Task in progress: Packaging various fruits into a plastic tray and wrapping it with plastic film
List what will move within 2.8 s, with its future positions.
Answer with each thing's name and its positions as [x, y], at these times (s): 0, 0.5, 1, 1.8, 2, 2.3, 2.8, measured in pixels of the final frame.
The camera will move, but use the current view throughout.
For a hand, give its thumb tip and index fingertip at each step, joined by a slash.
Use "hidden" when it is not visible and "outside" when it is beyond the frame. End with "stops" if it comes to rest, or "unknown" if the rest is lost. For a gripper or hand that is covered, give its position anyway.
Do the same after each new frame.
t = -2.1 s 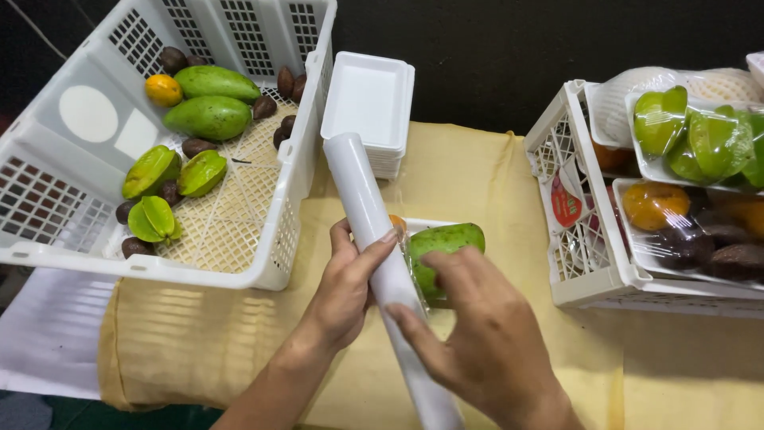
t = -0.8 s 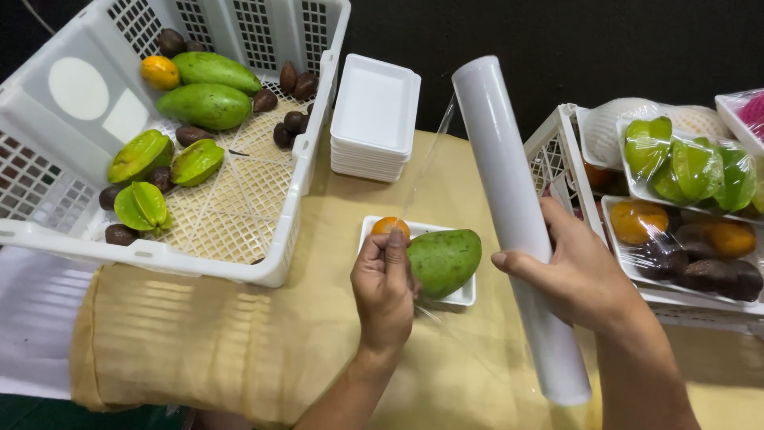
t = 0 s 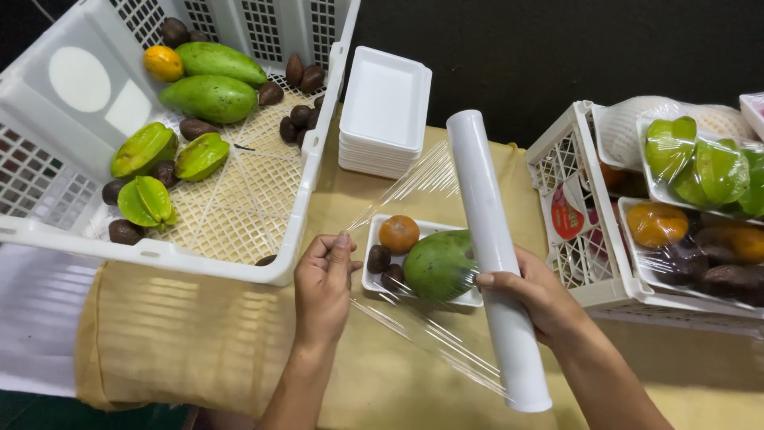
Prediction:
roll of plastic film: [497, 260] [493, 243] [517, 249] [503, 265] [520, 259] [537, 261] [533, 267]
left hand: [342, 236]/[351, 246] [353, 223]/[360, 236] [361, 215]/[365, 230] [320, 239]/[331, 252] [332, 227]/[338, 242] [339, 216]/[335, 232] [350, 207]/[339, 217]
right hand: [481, 275]/[479, 265] [470, 267]/[461, 247] [500, 267]/[499, 255] [501, 282]/[485, 265] [506, 281]/[500, 260] [523, 283]/[508, 270] [534, 281]/[504, 265]

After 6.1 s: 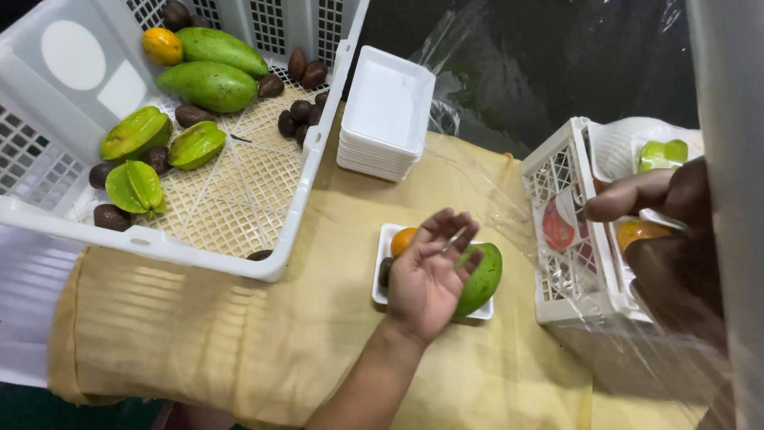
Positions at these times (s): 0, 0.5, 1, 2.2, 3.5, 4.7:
roll of plastic film: hidden hidden hidden [500, 183] [476, 205] [497, 283]
left hand: [442, 248]/[447, 211] [528, 246]/[519, 192] [493, 254]/[517, 216] [292, 320]/[295, 313] [280, 338]/[285, 332] [399, 254]/[373, 237]

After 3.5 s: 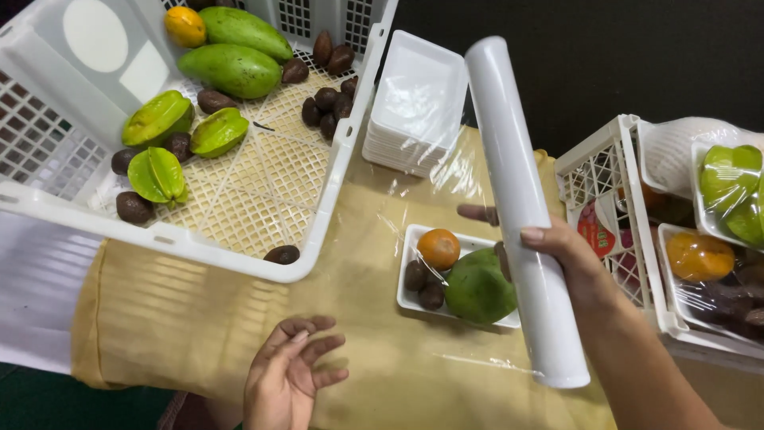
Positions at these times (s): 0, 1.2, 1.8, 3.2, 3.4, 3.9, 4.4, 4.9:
roll of plastic film: [525, 213] [534, 293] [567, 285] [568, 286] [563, 289] [553, 293] [538, 303] [546, 298]
white tray with mango, orange and brown fruits: [462, 275] [462, 275] [462, 275] [455, 289] [444, 289] [445, 291] [441, 284] [438, 270]
left hand: [304, 338]/[310, 332] [434, 259]/[403, 237] [435, 262]/[400, 235] [435, 285]/[437, 265] [420, 282]/[423, 269] [402, 280]/[422, 267] [384, 275]/[393, 284] [373, 263]/[393, 271]
right hand: [522, 235]/[486, 193] [522, 304]/[521, 295] [557, 298]/[540, 291] [563, 316]/[551, 290] [556, 311]/[552, 296] [562, 308]/[533, 305] [550, 308]/[512, 318] [566, 307]/[524, 318]

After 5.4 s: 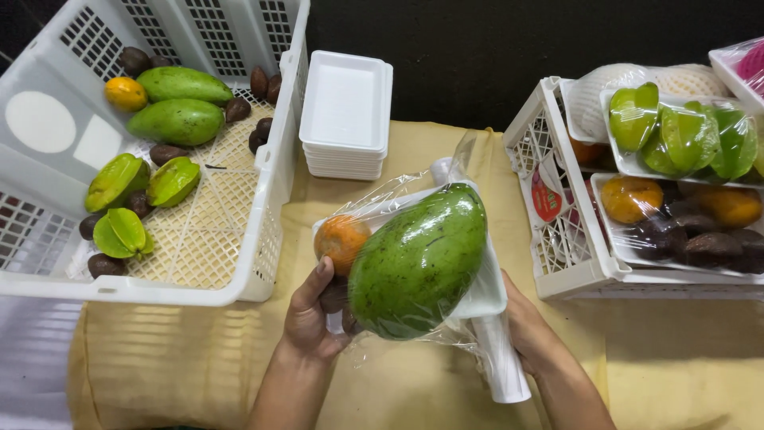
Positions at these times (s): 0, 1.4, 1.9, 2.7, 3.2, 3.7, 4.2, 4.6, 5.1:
roll of plastic film: [480, 282] [456, 293] [443, 312] [361, 291] [367, 284] [365, 283] [360, 285] stops
white tray with mango, orange and brown fruits: [408, 259] [449, 269] [470, 269] [461, 269] [453, 273] [447, 273] stops
left hand: [330, 261]/[362, 251] [377, 248]/[425, 241] [419, 267]/[432, 253] [380, 275]/[370, 252] [389, 263]/[368, 229] [384, 263]/[363, 234] [375, 261]/[360, 236] [376, 262]/[360, 236] [369, 260]/[355, 231]
right hand: [479, 292]/[472, 267] [528, 247]/[512, 247] [550, 260]/[532, 253] [520, 267]/[510, 262] [518, 267]/[516, 249] [418, 272]/[428, 235] [399, 260]/[401, 233] [382, 230]/[381, 212] [391, 218]/[384, 214]

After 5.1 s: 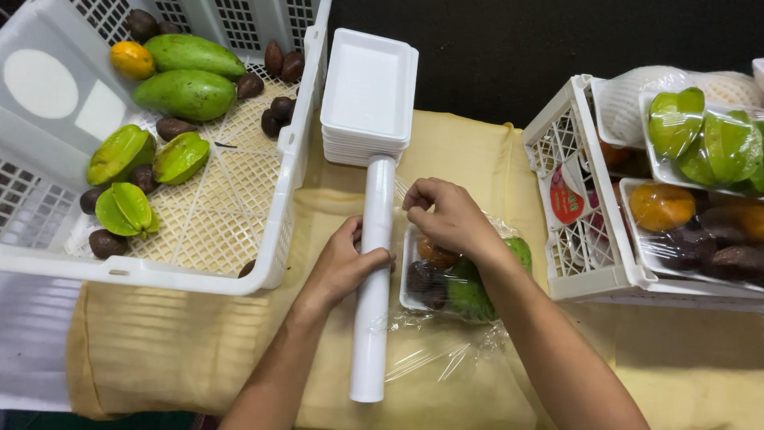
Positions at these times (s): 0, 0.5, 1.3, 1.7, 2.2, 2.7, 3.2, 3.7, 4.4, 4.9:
roll of plastic film: [374, 278] [374, 277] [374, 281] [373, 280] [373, 281] [379, 279] [372, 281] [378, 286] [373, 296] [383, 297]
left hand: [390, 256]/[374, 224] [389, 252]/[369, 209] [389, 254]/[365, 211] [387, 254]/[368, 211] [392, 244]/[367, 203] [409, 214]/[388, 185] [399, 206]/[388, 168] [403, 206]/[391, 157] [386, 220]/[373, 199] [391, 177]/[376, 192]
right hand: [416, 214]/[407, 209] [391, 314]/[385, 297] [406, 325]/[399, 314] [408, 263]/[408, 241] [404, 211]/[408, 205] [399, 184]/[394, 183] [402, 183]/[402, 191] [414, 175]/[420, 162] [410, 258]/[391, 225] [420, 260]/[396, 235]

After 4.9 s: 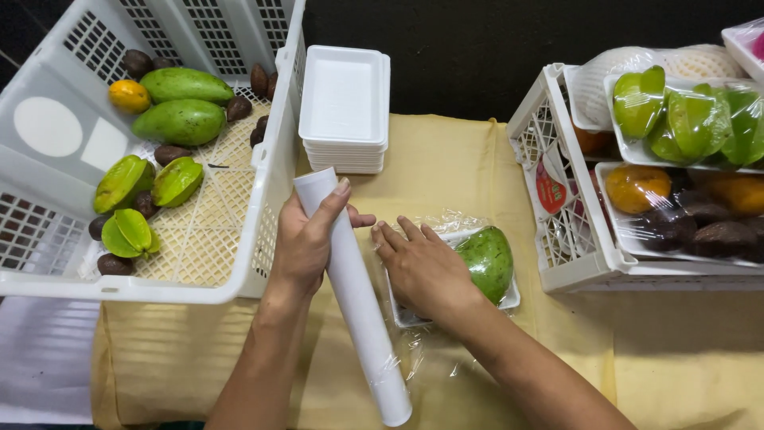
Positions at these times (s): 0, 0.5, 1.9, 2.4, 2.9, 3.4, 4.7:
roll of plastic film: [353, 296] [313, 278] [512, 253] [527, 243] [526, 233] stops
white tray with mango, orange and brown fruits: [452, 276] [452, 276] [452, 276] [452, 276] [449, 278] [443, 281] [418, 239]
left hand: [348, 181]/[341, 197] [280, 213]/[249, 158] [328, 250]/[325, 211] [333, 250]/[339, 222] [361, 298]/[363, 275] [372, 302]/[393, 274] [394, 257]/[405, 198]
right hand: [397, 259]/[376, 237] [395, 258]/[375, 227] [515, 332]/[541, 260] [523, 309]/[540, 268] [482, 280]/[504, 238] [461, 279]/[508, 234] [492, 196]/[487, 197]

